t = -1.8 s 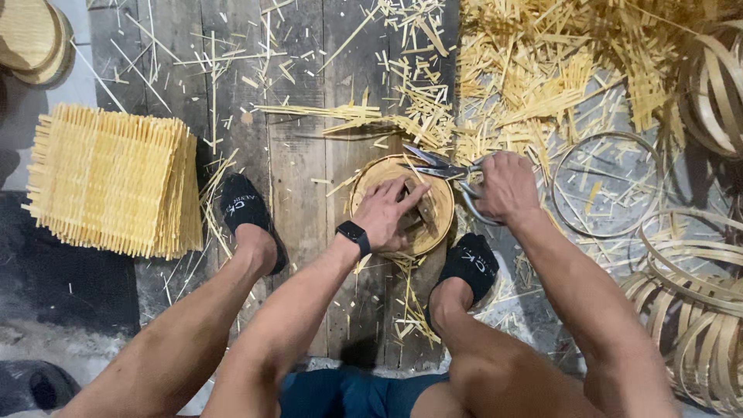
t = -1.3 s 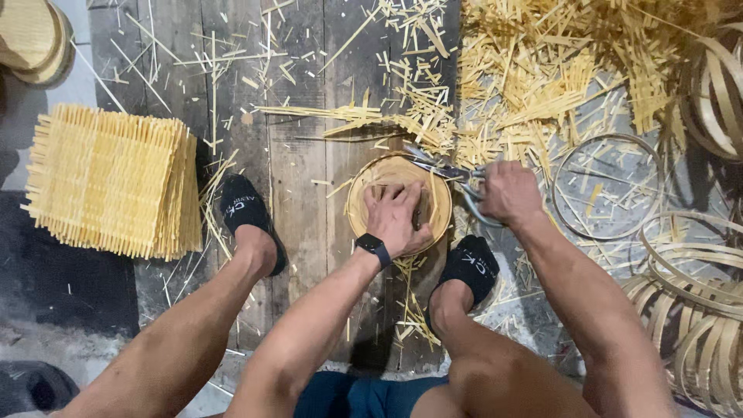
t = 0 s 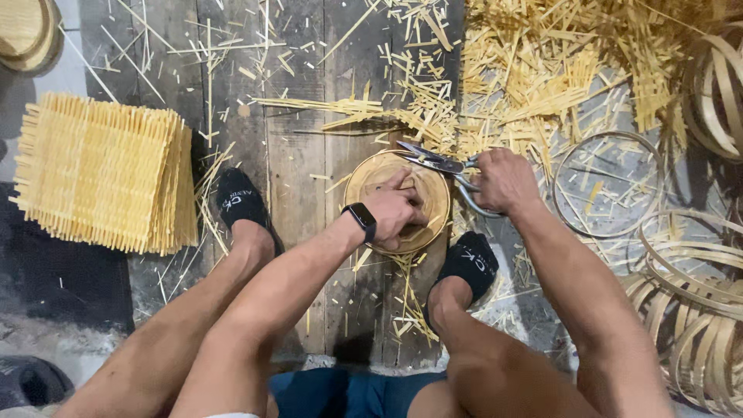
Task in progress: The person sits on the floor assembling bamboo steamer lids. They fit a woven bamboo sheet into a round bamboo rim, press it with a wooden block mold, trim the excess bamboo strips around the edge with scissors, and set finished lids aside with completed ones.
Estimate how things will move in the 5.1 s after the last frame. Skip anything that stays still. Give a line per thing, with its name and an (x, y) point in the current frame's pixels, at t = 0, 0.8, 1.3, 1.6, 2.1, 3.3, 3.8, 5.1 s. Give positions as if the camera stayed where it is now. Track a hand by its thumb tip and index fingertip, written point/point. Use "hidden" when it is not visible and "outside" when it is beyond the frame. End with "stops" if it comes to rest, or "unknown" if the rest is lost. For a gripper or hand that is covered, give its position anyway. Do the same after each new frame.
metal scissors: (453, 170) (520, 159) stops
round wooden mold with block handle: (398, 202) (402, 217) (421, 211) (429, 201) (423, 195) (438, 206) (434, 168) hidden
round woven bamboo lid: (398, 202) (402, 208) (424, 185) (431, 179) (423, 183) (438, 184) (408, 168) (405, 202)
left hand: (391, 244)/(424, 225) (407, 175)/(399, 163) (411, 189)/(416, 170) (395, 193)/(400, 160) (416, 190)/(417, 169) (424, 193)/(428, 171) (432, 179)/(410, 124) (411, 171)/(396, 149)
right hand: (473, 185)/(487, 166) (442, 190)/(453, 169) (441, 190)/(442, 174) (455, 191)/(459, 171) (429, 189)/(438, 167) (440, 182)/(449, 164) (431, 232)/(491, 177) (409, 192)/(437, 162)

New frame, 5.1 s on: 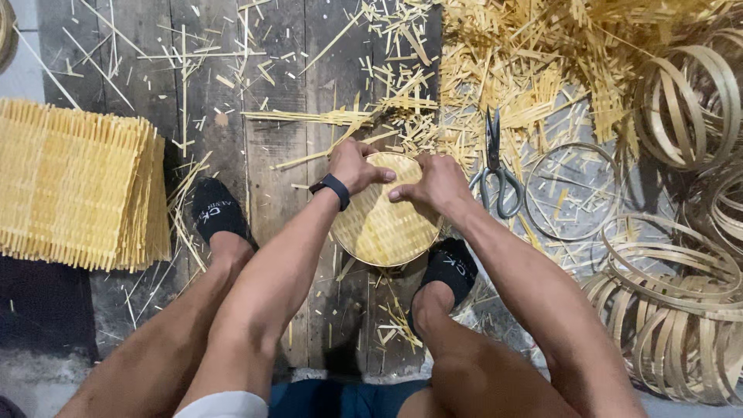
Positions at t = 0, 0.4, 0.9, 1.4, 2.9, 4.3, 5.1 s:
round wooden mold with block handle: hidden hidden (387, 189) (404, 188) (517, 222) (635, 304) (685, 320)
round woven bamboo lid: (387, 210) (388, 210) (376, 195) (387, 180) (294, 80) hidden outside
left hand: (391, 180)/(376, 158) (379, 169)/(355, 152) (339, 172)/(346, 158) (353, 165)/(359, 169) (283, 129)/(285, 126) (250, 171)/(230, 151) (263, 282)/(293, 260)
right hand: (390, 200)/(417, 171) (398, 201)/(418, 171) (394, 235)/(421, 199) (406, 199)/(432, 167) (545, 239)/(545, 206) (663, 337)/(680, 299) (707, 343)/(730, 296)

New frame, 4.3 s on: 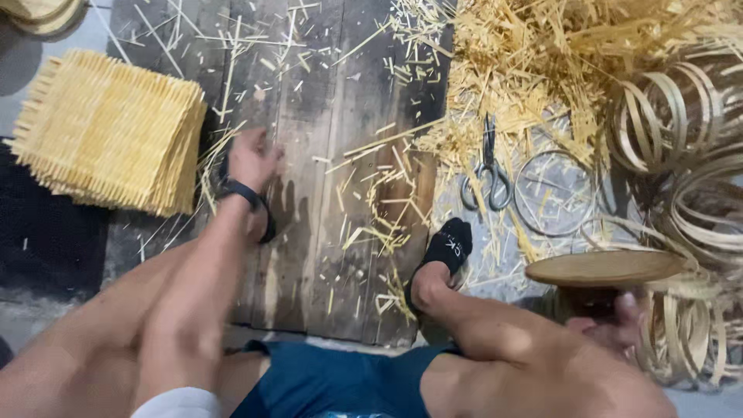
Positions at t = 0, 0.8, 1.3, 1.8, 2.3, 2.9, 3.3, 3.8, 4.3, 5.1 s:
round wooden mold with block handle: (604, 274) (641, 269) (503, 192) (414, 142) (428, 170) hidden hidden hidden hidden hidden
woven bamboo sheet: hidden hidden hidden (96, 110) (35, 79) (391, 165) (382, 171) (368, 181) (385, 161) (385, 161)
thin bamboo rim hoop: (555, 194) (555, 194) (555, 194) (555, 194) (555, 194) (555, 194) (555, 194) (562, 211) (530, 123) (452, 252)
left hand: (278, 147)/(263, 128) (299, 206)/(328, 189) (297, 161)/(315, 156) (180, 150)/(141, 132) (64, 89)/(64, 80) (366, 223)/(366, 217) (327, 178)/(324, 172) (314, 177)/(300, 163) (412, 137)/(426, 135) (389, 117)/(390, 180)
right hand: (626, 297)/(640, 270) (657, 282)/(673, 249) (669, 245)/(684, 212) (439, 152)/(431, 136) (460, 179)/(456, 176) (432, 186)/(437, 178) (424, 188)/(429, 179) (525, 231)/(529, 227) (576, 194)/(570, 189) (404, 185)/(404, 175)

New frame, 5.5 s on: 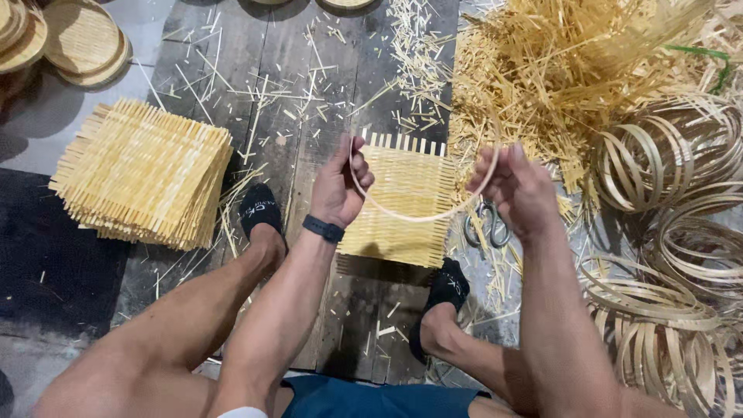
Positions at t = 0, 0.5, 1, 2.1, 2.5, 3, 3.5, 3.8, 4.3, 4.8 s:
thin bamboo rim hoop: (425, 151) (416, 200) (393, 209) (397, 208) (394, 210) (403, 201) (404, 203) (402, 207) (394, 204) (395, 211)
left hand: (355, 142)/(370, 149) (358, 149)/(358, 168) (349, 196)/(346, 189) (356, 197)/(349, 191) (355, 198)/(348, 194) (407, 165)/(406, 162) (402, 166)/(402, 169) (407, 162)/(407, 161) (407, 158)/(404, 164) (405, 163)/(396, 175)
right hand: (507, 152)/(482, 158) (488, 166)/(476, 184) (434, 207)/(441, 198) (437, 202)/(442, 197) (434, 204)/(438, 201) (370, 254)/(379, 213) (369, 257)/(374, 224) (368, 254)/(371, 226) (414, 167)/(413, 158) (420, 168)/(417, 183)

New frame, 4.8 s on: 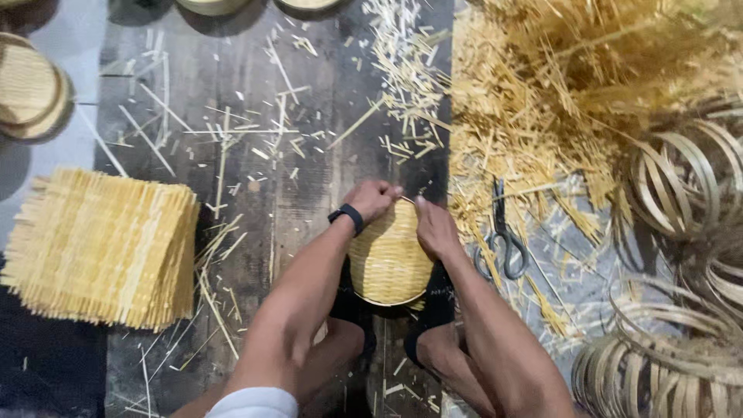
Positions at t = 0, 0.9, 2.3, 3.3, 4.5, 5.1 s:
metal scissors: (500, 232) (500, 232) (500, 232) (495, 242) (472, 245) (457, 228)
round wooden mold with block handle: hidden hidden (359, 278) (394, 246) (403, 246) (404, 248)
woven bamboo sheet: (391, 251) (383, 256) (359, 272) (392, 246) (402, 248) (402, 250)
thin bamboo rim hoop: (391, 251) (383, 256) (359, 278) (394, 246) (403, 246) (403, 248)
left hand: (399, 189)/(391, 200) (340, 218)/(341, 226) (368, 289)/(355, 251) (412, 270)/(395, 215) (417, 275)/(418, 219) (402, 257)/(430, 228)
right hand: (417, 195)/(416, 207) (349, 205)/(368, 203) (429, 344)/(426, 339) (484, 271)/(502, 259) (476, 257)/(490, 245) (471, 246)/(488, 235)

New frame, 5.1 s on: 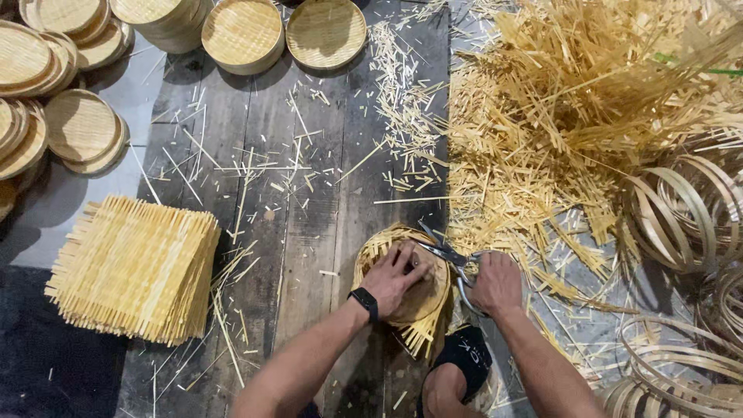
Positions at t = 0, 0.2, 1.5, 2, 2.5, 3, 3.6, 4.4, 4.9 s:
metal scissors: (457, 261) (471, 269) (465, 269) (467, 274) (467, 271) (466, 282) (461, 271) (458, 267) (448, 268)
left hand: (402, 287)/(430, 259) (428, 290)/(418, 243) (426, 307)/(407, 244) (419, 313)/(423, 247) (420, 306)/(417, 250) (416, 318)/(418, 258) (393, 322)/(430, 274) (419, 314)/(424, 264) (397, 328)/(430, 291)
right hand: (474, 281)/(491, 270) (479, 284)/(494, 274) (474, 287)/(498, 271) (473, 287)/(487, 275) (473, 288)/(482, 277) (473, 301)/(487, 298) (473, 288)/(491, 276) (469, 281)/(487, 270) (470, 282)/(480, 262)

